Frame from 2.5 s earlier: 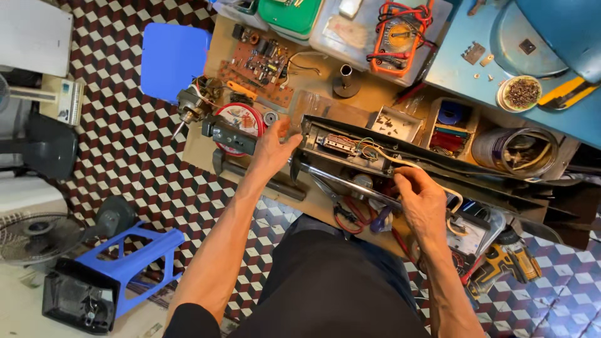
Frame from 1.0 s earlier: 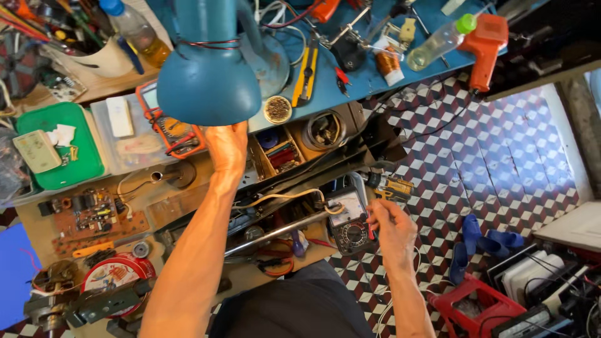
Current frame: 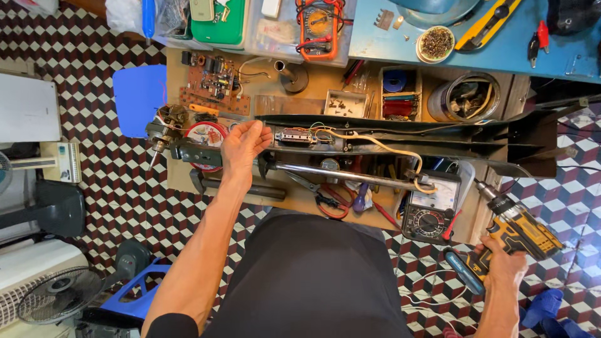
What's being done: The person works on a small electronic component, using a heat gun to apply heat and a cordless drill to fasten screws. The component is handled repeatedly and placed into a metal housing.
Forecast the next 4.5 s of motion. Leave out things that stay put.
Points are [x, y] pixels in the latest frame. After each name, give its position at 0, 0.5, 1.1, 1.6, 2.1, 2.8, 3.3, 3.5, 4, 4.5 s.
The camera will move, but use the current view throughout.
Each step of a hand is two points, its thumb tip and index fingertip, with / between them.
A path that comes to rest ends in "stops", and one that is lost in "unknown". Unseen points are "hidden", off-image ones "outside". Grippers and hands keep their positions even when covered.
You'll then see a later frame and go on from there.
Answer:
yellow and black cordless drill: [515, 235] [536, 326] [410, 271] [374, 262] [353, 235] [345, 168] [346, 162] [344, 160] [319, 134] [316, 136]
small screw: hidden hidden [300, 176] [298, 165] [297, 152] hidden hidden hidden hidden hidden
left hand: [258, 124]/[260, 123] [326, 177]/[332, 179] [291, 172]/[303, 175] [289, 158]/[305, 160] [289, 150]/[302, 150] [298, 154]/[305, 145] [295, 153]/[302, 145] [295, 152]/[300, 145] [277, 153]/[266, 134] [277, 152]/[273, 134]
right hand: [484, 238]/[496, 234] [485, 304]/[511, 294] [365, 279]/[376, 271] [337, 274]/[342, 259] [324, 245]/[324, 228] [305, 185]/[316, 178] [308, 182]/[319, 170] [306, 181]/[318, 169] [291, 163]/[311, 143] [287, 162]/[306, 149]

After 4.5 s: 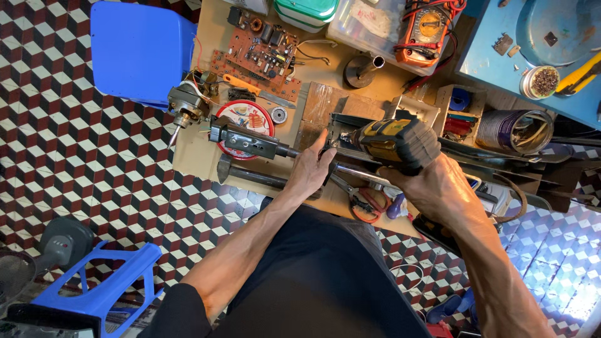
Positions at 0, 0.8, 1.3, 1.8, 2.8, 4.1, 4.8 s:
yellow and black cordless drill: [398, 146] [395, 145] [415, 156] [593, 297] [591, 274] [484, 288] [460, 210]
left hand: [333, 151]/[323, 128] [335, 149]/[325, 125] [334, 145]/[324, 124] [388, 144]/[390, 118] [467, 122]/[462, 121] [391, 173]/[395, 179] [395, 168]/[401, 161]
right hand: [384, 172]/[394, 159] [383, 173]/[398, 155] [430, 180]/[424, 127] [543, 284]/[561, 274] [544, 272]/[549, 255] [452, 276]/[461, 260] [443, 230]/[454, 213]

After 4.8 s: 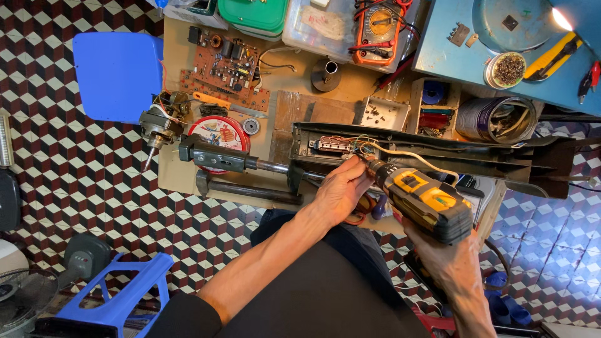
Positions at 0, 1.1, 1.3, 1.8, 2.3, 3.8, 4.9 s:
yellow and black cordless drill: [424, 202] [407, 183] [399, 179] [396, 165] [393, 166] [462, 228] [497, 210]
left hand: [361, 163]/[368, 156] [357, 160]/[364, 151] [353, 159]/[362, 152] [293, 147]/[289, 135] [290, 145]/[289, 135] [290, 143]/[287, 131] [326, 166]/[316, 147]
right hand: [406, 224]/[420, 205] [394, 203]/[405, 189] [395, 200]/[401, 194] [394, 188]/[404, 183] [389, 182]/[401, 169] [449, 254]/[470, 209] [476, 219]/[473, 218]

